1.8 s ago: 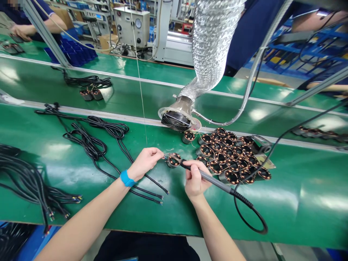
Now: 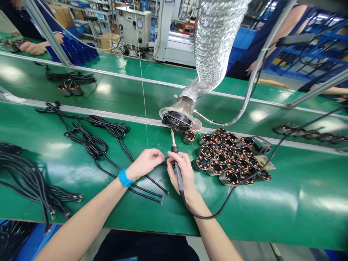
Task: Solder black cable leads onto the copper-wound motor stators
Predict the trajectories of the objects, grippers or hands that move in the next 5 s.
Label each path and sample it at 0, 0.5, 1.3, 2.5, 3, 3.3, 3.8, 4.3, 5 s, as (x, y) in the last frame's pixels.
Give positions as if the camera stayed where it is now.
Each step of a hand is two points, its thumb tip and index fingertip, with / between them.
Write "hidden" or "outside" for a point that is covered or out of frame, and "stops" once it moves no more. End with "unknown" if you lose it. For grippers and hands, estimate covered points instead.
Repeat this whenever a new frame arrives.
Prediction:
grey soldering iron: (177, 167) (183, 168) (199, 191) (199, 191) (179, 166) (181, 167) (186, 166) (186, 168) (183, 168)
copper-wound motor stator: (172, 162) (174, 159) (175, 161) (175, 161) (173, 161) (174, 162) (174, 176) (175, 170) (174, 164)
right hand: (172, 163)/(169, 152) (175, 161)/(176, 153) (190, 181)/(183, 177) (189, 178)/(183, 172) (171, 163)/(173, 148) (172, 165)/(174, 150) (172, 167)/(178, 153) (172, 169)/(179, 153) (172, 168)/(176, 154)

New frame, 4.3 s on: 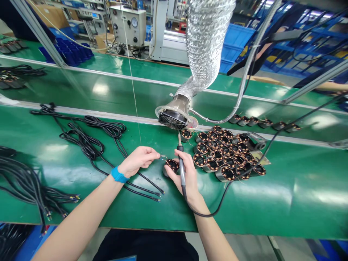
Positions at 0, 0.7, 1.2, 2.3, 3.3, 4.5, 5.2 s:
grey soldering iron: (182, 165) (179, 165) (179, 166) (185, 166) (193, 176) (183, 168) (181, 169)
copper-wound motor stator: (172, 167) (171, 162) (171, 162) (170, 162) (168, 138) stops
copper-wound motor stator: hidden hidden hidden hidden (187, 169) (173, 165) (172, 167)
left hand: (163, 155)/(157, 159) (168, 159)/(162, 164) (167, 161)/(163, 164) (164, 151)/(159, 159) (155, 132)/(156, 134) (169, 152)/(166, 162) (172, 155)/(168, 161)
right hand: (168, 166)/(175, 151) (168, 166)/(172, 152) (169, 166)/(173, 152) (174, 166)/(179, 153) (190, 177)/(186, 166) (173, 171)/(176, 159) (170, 171)/(174, 159)

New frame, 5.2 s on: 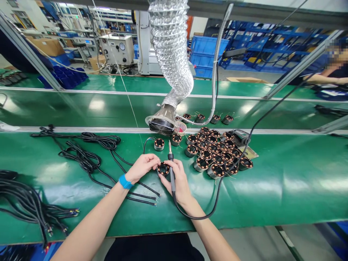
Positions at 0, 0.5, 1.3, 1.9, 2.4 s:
left hand: (162, 159)/(159, 165) (160, 161)/(158, 167) (153, 154)/(155, 160) (161, 159)/(159, 167) (161, 158)/(159, 167)

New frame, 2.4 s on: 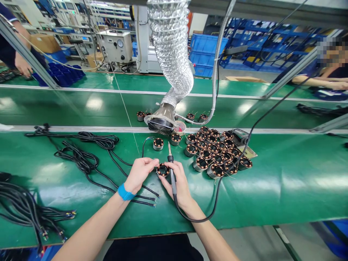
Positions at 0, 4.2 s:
grey soldering iron: (172, 173) (250, 224)
left hand: (161, 158)/(158, 167) (139, 182)/(144, 179)
right hand: (163, 176)/(165, 164) (233, 207)/(246, 205)

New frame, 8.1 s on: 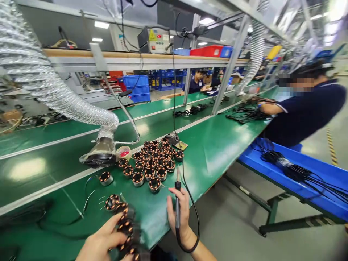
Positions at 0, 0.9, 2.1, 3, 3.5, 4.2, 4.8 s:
grey soldering iron: (178, 203) (178, 193) (120, 205) (111, 194) (107, 198) stops
copper-wound motor stator: (113, 203) (113, 203) (113, 203) (111, 201) (112, 200) (111, 201) (105, 203)
right hand: (171, 197)/(171, 190) (167, 194)/(171, 188) (114, 204)/(103, 200) (100, 197)/(97, 190) (96, 203)/(93, 196) (99, 199)/(96, 193) (96, 204)/(96, 196)

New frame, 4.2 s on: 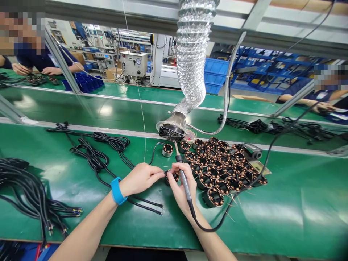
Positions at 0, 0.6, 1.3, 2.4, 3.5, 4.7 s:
grey soldering iron: (183, 176) (183, 176) (178, 180) (183, 178) (196, 186) (197, 186)
left hand: (164, 174)/(165, 181) (166, 173)/(165, 181) (167, 172)/(161, 181) (165, 179)/(163, 180) (163, 165)/(161, 169) (163, 165)/(161, 169)
right hand: (171, 172)/(173, 165) (169, 175)/(173, 169) (169, 178)/(166, 171) (172, 175)/(172, 168) (185, 175)/(177, 175) (186, 175)/(178, 173)

